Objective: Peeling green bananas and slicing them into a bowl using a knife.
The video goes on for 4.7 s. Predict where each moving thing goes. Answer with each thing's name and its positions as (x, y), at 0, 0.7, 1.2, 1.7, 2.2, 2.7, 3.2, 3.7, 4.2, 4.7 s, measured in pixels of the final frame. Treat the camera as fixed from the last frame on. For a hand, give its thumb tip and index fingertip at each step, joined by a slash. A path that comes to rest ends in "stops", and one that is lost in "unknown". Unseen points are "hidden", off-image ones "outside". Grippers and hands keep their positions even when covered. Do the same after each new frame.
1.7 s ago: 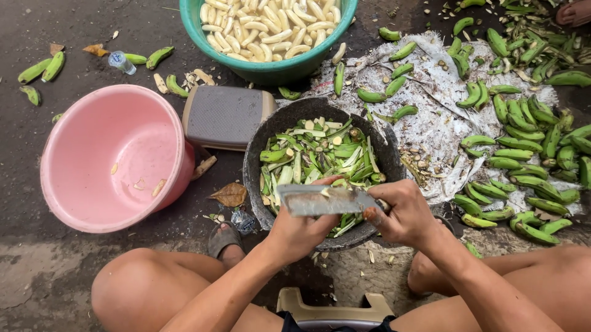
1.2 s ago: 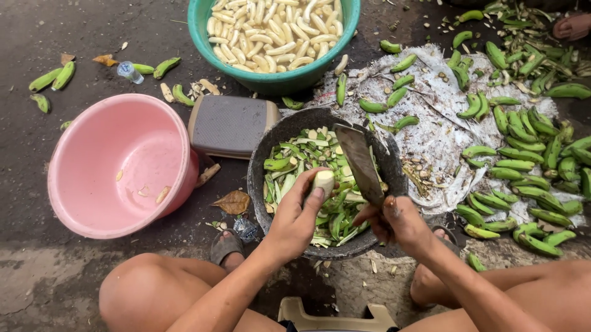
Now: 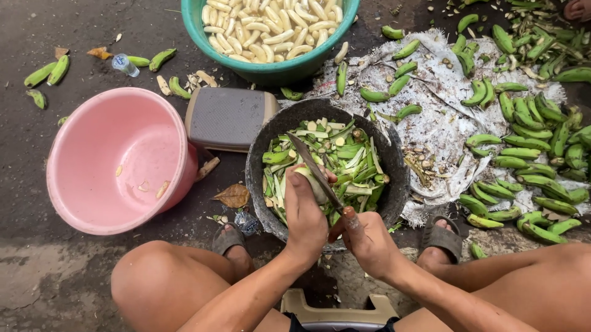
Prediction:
large knife: (319, 175) (313, 180) (357, 129) (373, 127) (376, 120) (360, 132) (339, 143) (389, 107) (317, 191) (315, 202)
small green banana: (312, 184) (305, 197) (335, 195) (338, 194) (353, 195) (349, 199) (340, 204) (316, 188) (333, 208) (329, 202)
left hand: (294, 177)/(325, 173) (284, 153)/(326, 178) (316, 171)/(332, 189) (341, 208)/(335, 170) (354, 212)/(353, 175) (346, 218)/(348, 182) (343, 218)/(342, 186) (316, 187)/(312, 168) (331, 200)/(334, 179) (329, 205)/(329, 175)
right hand: (347, 212)/(328, 246) (348, 202)/(340, 237) (338, 200)/(343, 196) (352, 194)/(354, 197) (360, 197)/(357, 203) (357, 200)/(356, 208) (344, 209)/(350, 208) (364, 179)/(381, 187) (354, 209)/(384, 217) (355, 219)/(387, 222)

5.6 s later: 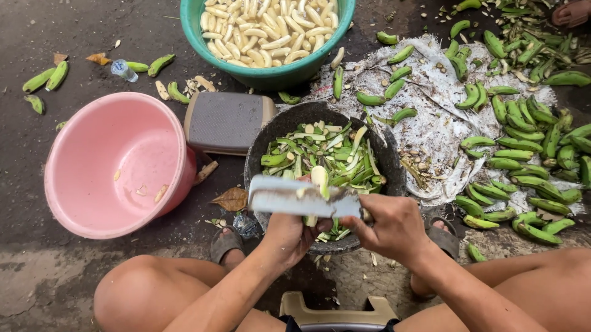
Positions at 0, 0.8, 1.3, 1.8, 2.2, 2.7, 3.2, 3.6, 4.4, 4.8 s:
large knife: (307, 199) (319, 179) (319, 186) (309, 201) (329, 158) (337, 159) (355, 144) (378, 139) (407, 119) (320, 212)
small green banana: (318, 184) (317, 201) (318, 209) (316, 183) (312, 201) (316, 191) (313, 179) hidden hidden hidden
left hand: (312, 185)/(323, 179) (324, 198)/(305, 174) (330, 208)/(322, 187) (325, 210)/(324, 189) (320, 211)/(311, 185) (323, 205)/(315, 185) (316, 187)/(316, 201) (327, 204)/(316, 191) (327, 204)/(321, 182) (341, 223)/(329, 227)
right hand: (344, 220)/(358, 217) (350, 204)/(379, 220) (351, 204)/(380, 217) (347, 220)/(370, 224) (361, 187)/(385, 211) (366, 188)/(384, 218) (382, 177)/(396, 216) (403, 160)/(371, 209) (437, 160)/(386, 195) (353, 229)/(386, 237)

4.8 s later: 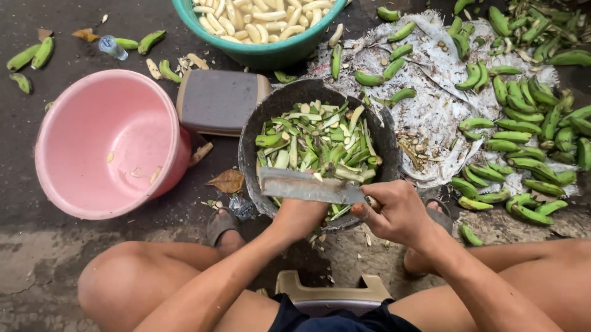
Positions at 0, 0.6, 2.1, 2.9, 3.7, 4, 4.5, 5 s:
large knife: (314, 188) hidden (337, 148) (317, 200) (306, 190) (306, 186) (360, 122) (315, 115)
thick green banana: (316, 172) (316, 196) (297, 172) (253, 183) (252, 162) (256, 159) (303, 158) (325, 168)
left hand: (335, 200)/(323, 204) (333, 211)/(323, 187) (299, 181)/(315, 173) (270, 188)/(263, 168) (232, 139)/(257, 157) (239, 129)/(262, 151) (316, 150)/(308, 143) (340, 176)/(323, 149)
right hand: (346, 205)/(379, 213) (351, 175)/(356, 210) (368, 176)/(347, 216) (349, 225)/(337, 250) (336, 203)/(361, 216) (338, 200)/(365, 211) (333, 193)/(329, 183) (336, 184)/(337, 184)

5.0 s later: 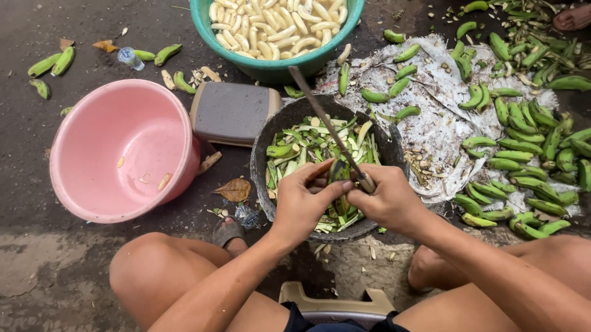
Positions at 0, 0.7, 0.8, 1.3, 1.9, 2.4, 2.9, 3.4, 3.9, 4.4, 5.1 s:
large knife: (329, 127) (387, 93) (433, 75) (373, 107) (332, 169) (323, 184) (335, 170) (346, 127) (369, 173) (311, 206) (325, 187)
thick green banana: (338, 177) (329, 165) (291, 144) (353, 178) (274, 151) (273, 161) (281, 157) (333, 173) (333, 186) (306, 173) (310, 184)
left hand: (353, 184)/(337, 159) (318, 165)/(319, 146) (282, 145)/(280, 128) (368, 230)/(374, 187) (285, 151)/(286, 133) (289, 163)/(286, 146) (302, 166)/(311, 148) (347, 185)/(328, 160) (337, 191)/(336, 173) (291, 154)/(316, 155) (300, 162)/(319, 166)
right hand: (348, 193)/(348, 193) (369, 150)/(369, 175) (393, 135)/(386, 152) (356, 161)/(361, 177) (369, 200)/(339, 230) (355, 210)/(339, 242) (375, 180)/(385, 213) (335, 199)/(338, 180) (352, 184)/(356, 187) (346, 217)/(370, 230) (359, 202)/(375, 226)

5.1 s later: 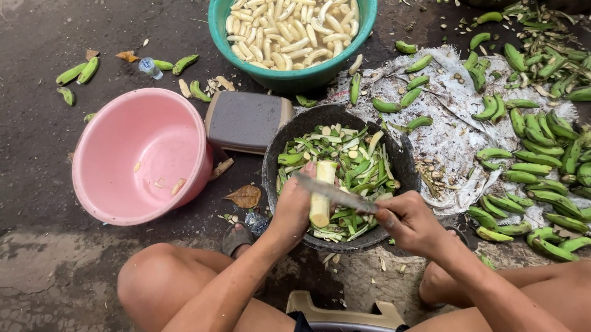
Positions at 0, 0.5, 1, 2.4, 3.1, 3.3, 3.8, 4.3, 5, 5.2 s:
large knife: (337, 196) (331, 206) (329, 175) (334, 196) (325, 186) (322, 182) (322, 175) (335, 171) (350, 137) (335, 143)
thick green banana: (322, 192) (325, 193) (327, 194) (290, 167) (292, 161) (293, 165) (305, 172) (310, 175) (346, 192) (347, 192)
left hand: (313, 170)/(331, 174) (316, 165)/(336, 178) (323, 168)/(342, 188) (299, 172)/(297, 153) (269, 154)/(291, 150) (264, 152)/(291, 147) (274, 158)/(305, 157) (288, 149)/(315, 151) (367, 196)/(349, 167) (363, 195)/(349, 170)
right hand: (371, 211)/(387, 236) (375, 214)/(392, 247) (362, 202)/(390, 220) (367, 226)/(347, 254) (357, 210)/(340, 248) (354, 207)/(339, 242) (355, 201)/(340, 233) (361, 211)/(346, 239) (353, 210)/(352, 203) (354, 209)/(355, 203)

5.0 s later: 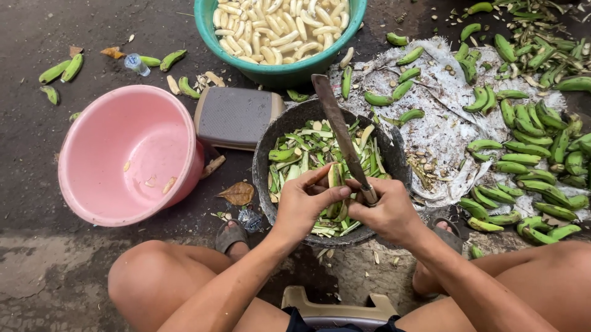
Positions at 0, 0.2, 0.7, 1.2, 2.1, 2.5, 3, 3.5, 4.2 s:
large knife: (339, 132) (324, 139) (325, 136) (333, 130) (311, 179) (292, 212) (295, 199) (301, 201) (304, 190)
thick green banana: (335, 187) (336, 187) (340, 191) (341, 190) (296, 179) (297, 175) (295, 174) (298, 180) (299, 191)
left hand: (355, 191)/(338, 162) (352, 190)/(338, 166) (354, 194)/(339, 172) (346, 190)/(340, 173) (284, 160)/(303, 148) (283, 153)/(303, 158) (274, 159)/(304, 166) (281, 165)/(311, 175) (281, 169)/(306, 176)
right hand: (343, 206)/(342, 198) (344, 204)/(345, 198) (348, 205)/(349, 206) (349, 196)/(354, 205) (343, 212)/(355, 209) (331, 231)/(350, 223) (332, 219)/(358, 224) (339, 221)/(362, 226) (340, 211)/(369, 219)

